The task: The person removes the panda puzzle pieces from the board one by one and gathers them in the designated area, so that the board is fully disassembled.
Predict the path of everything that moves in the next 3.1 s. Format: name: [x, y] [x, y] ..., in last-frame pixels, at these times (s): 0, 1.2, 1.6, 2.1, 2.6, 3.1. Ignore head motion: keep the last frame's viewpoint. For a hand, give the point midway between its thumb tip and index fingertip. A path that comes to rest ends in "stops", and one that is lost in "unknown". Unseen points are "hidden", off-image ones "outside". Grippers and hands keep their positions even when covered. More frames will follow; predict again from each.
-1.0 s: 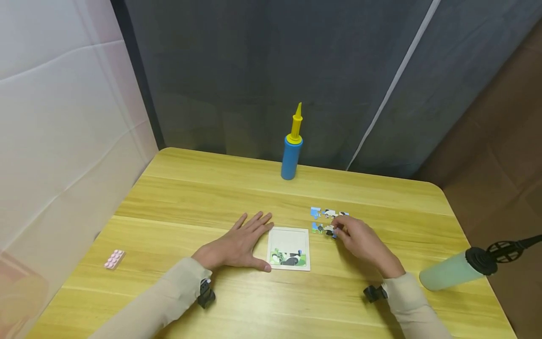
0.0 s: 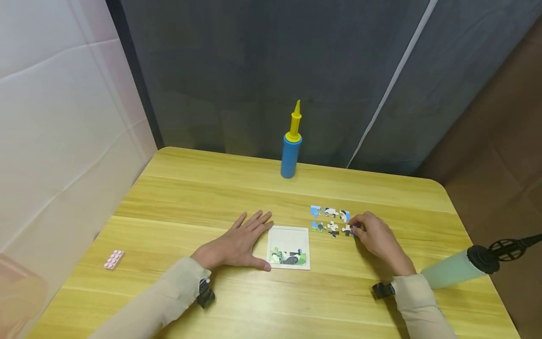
right hand: [337, 227] [284, 242] [271, 251] [266, 256] stops

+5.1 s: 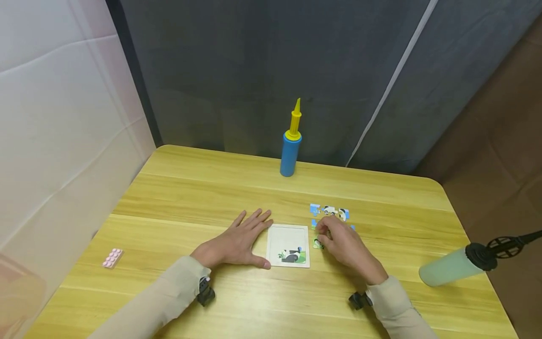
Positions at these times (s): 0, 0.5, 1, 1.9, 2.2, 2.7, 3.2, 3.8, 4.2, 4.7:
panda body puzzle piece: [288, 256] [288, 256] [286, 256] [287, 256] [286, 255] [287, 256] [290, 254] [321, 246] [335, 245] [335, 245]
right hand: [306, 234] [286, 246] [278, 254] [277, 255] [278, 255] [278, 256] [279, 257] [311, 244] [326, 242] [325, 243]

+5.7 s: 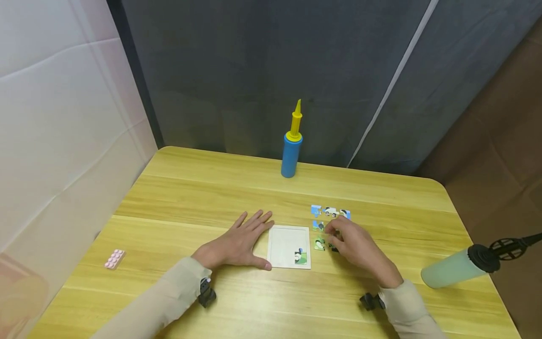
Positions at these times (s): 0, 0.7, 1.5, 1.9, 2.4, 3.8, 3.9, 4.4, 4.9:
panda and grass corner puzzle piece: [301, 257] [301, 257] [301, 256] [300, 258] [305, 255] [357, 250] stops
right hand: [314, 236] [291, 249] [287, 254] [287, 251] [294, 248] [343, 242] stops

